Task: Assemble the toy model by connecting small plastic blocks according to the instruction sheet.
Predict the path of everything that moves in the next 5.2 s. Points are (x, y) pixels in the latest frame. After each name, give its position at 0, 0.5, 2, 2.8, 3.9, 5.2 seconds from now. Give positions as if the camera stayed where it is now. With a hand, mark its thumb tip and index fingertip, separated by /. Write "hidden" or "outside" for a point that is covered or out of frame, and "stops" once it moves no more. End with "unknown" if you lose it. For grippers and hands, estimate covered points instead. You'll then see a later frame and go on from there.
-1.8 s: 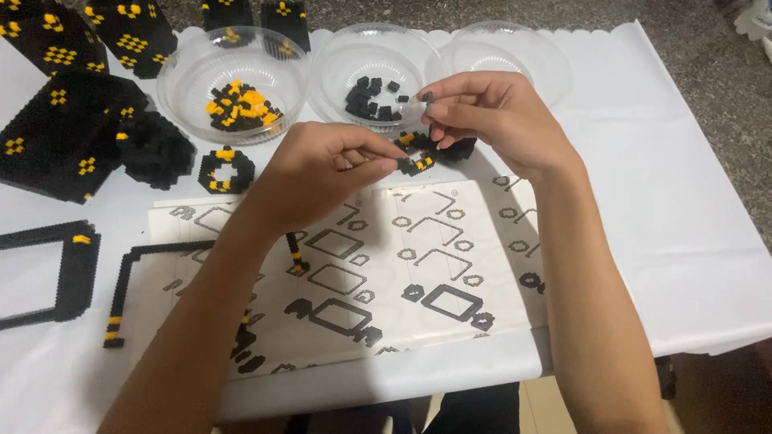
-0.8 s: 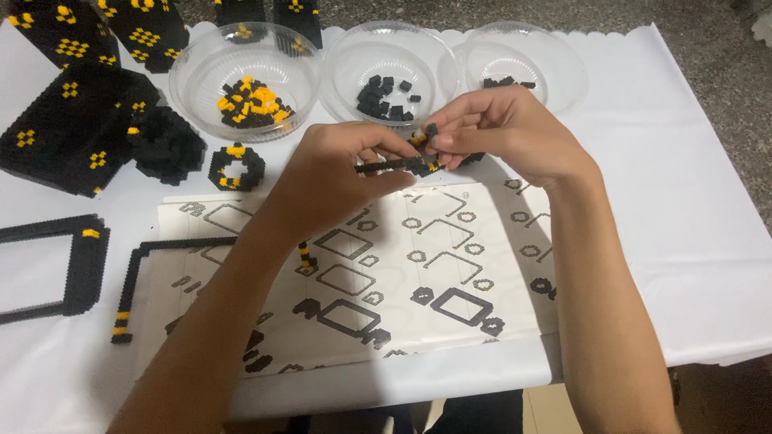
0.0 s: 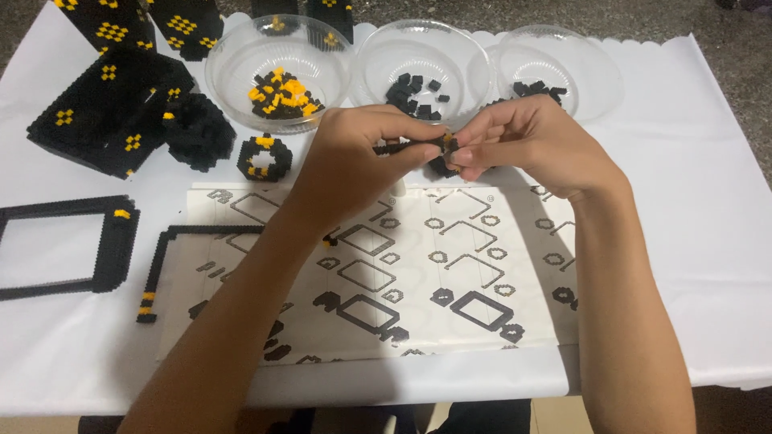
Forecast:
L-shaped black block frame with yellow-striped tip: (392, 148) (391, 149) (392, 152) (398, 164) (443, 232) (371, 235)
left hand: (436, 150)/(440, 129) (438, 152)/(444, 130) (440, 157)/(443, 146) (442, 178)/(447, 157) (432, 229)/(448, 215) (389, 276)/(397, 238)
right hand: (457, 159)/(455, 156) (456, 162)/(454, 155) (455, 168)/(447, 157) (454, 175)/(446, 182) (470, 234)/(460, 216) (446, 248)/(464, 223)

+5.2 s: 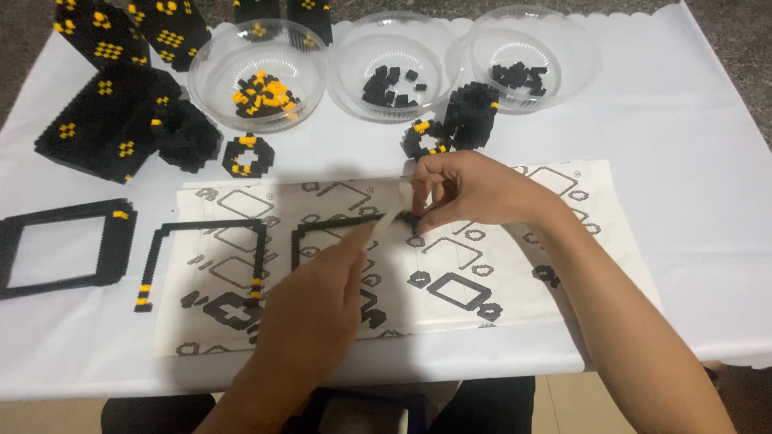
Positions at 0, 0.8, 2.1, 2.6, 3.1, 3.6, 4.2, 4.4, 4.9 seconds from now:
left hand: (359, 259)/(371, 224) (361, 287)/(377, 223) (324, 271)/(335, 211) (301, 284)/(315, 218) (286, 282)/(298, 228) (254, 304)/(263, 241) (234, 340)/(243, 284) (221, 351)/(238, 301) (212, 362)/(223, 320)

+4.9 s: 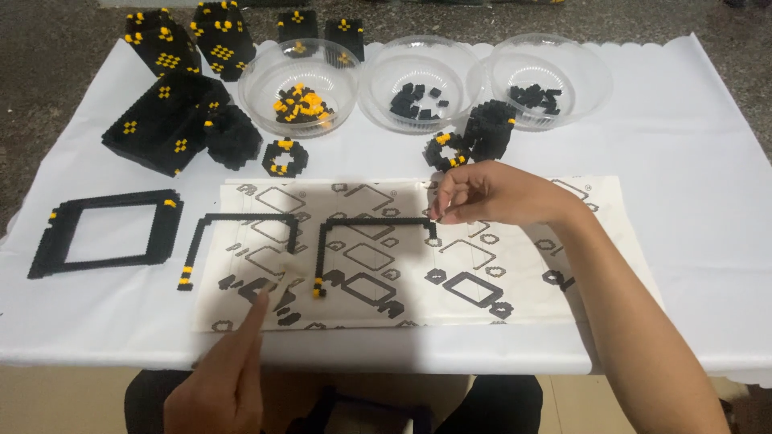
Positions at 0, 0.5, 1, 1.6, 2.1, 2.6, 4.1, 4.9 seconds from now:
L-shaped black block frame with yellow-striped tip: (372, 221) (373, 221) (381, 226) (393, 199) (406, 212) stops
left hand: (249, 336)/(261, 299) (259, 319)/(269, 275) (320, 196)/(325, 187) (374, 184)/(380, 175) (397, 227)/(413, 195) (406, 208)/(419, 187) (537, 69)/(543, 51) (556, 60)/(564, 54)
right hand: (443, 220)/(444, 217) (429, 233)/(439, 214) (431, 217)/(427, 203) (456, 201)/(446, 176) (455, 218)/(442, 188) (459, 208)/(443, 195) (582, 74)/(571, 60) (575, 53)/(566, 46)

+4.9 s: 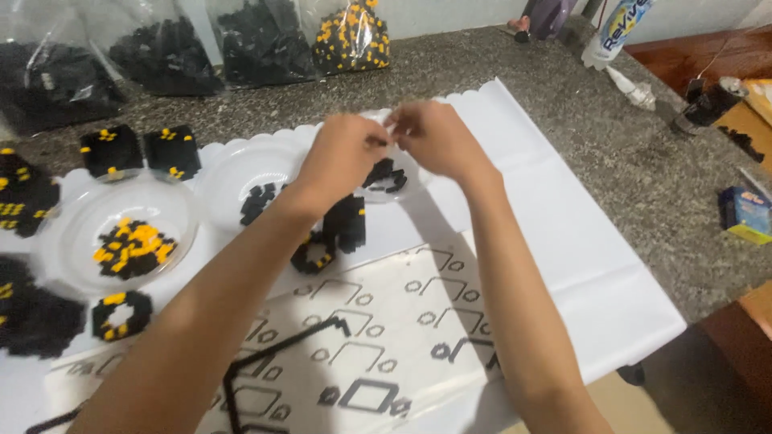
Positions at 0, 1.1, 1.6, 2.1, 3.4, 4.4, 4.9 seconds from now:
L-shaped black block frame with yellow-striped tip: (282, 345) (282, 345) (282, 345) (282, 345) (233, 350) (223, 322) (243, 311)
small black block: (379, 141) (275, 235) (280, 291) (304, 263) (315, 247) (292, 301) (294, 291)
left hand: (383, 145)/(389, 137) (251, 252)/(266, 232) (276, 303)/(261, 274) (297, 315)/(290, 265) (270, 370)/(283, 342) (239, 340)/(246, 309) (247, 340)/(252, 315)
right hand: (397, 138)/(388, 130) (393, 133)/(394, 118) (307, 308)/(293, 268) (315, 260)/(310, 251) (320, 249)/(314, 241) (302, 308)/(295, 297) (305, 297)/(296, 288)

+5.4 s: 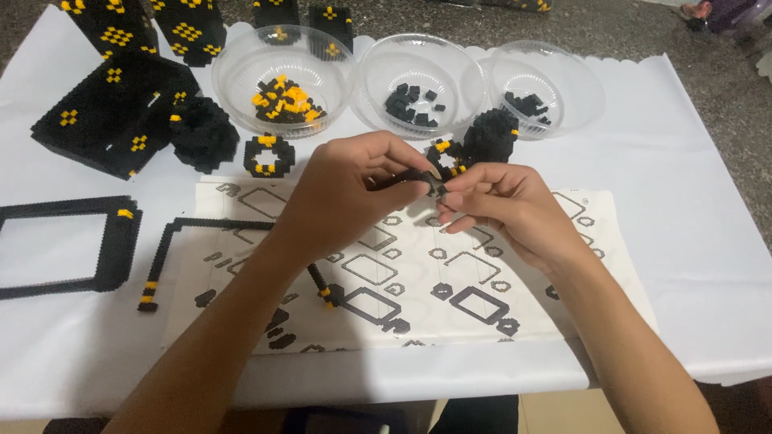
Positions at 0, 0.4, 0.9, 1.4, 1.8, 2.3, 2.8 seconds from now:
right hand: (454, 199)/(442, 192) (451, 206)/(440, 201) (450, 208)/(441, 205) (449, 207)/(440, 204) (449, 208)/(438, 204) (443, 206)/(434, 202) (442, 210)/(434, 201)

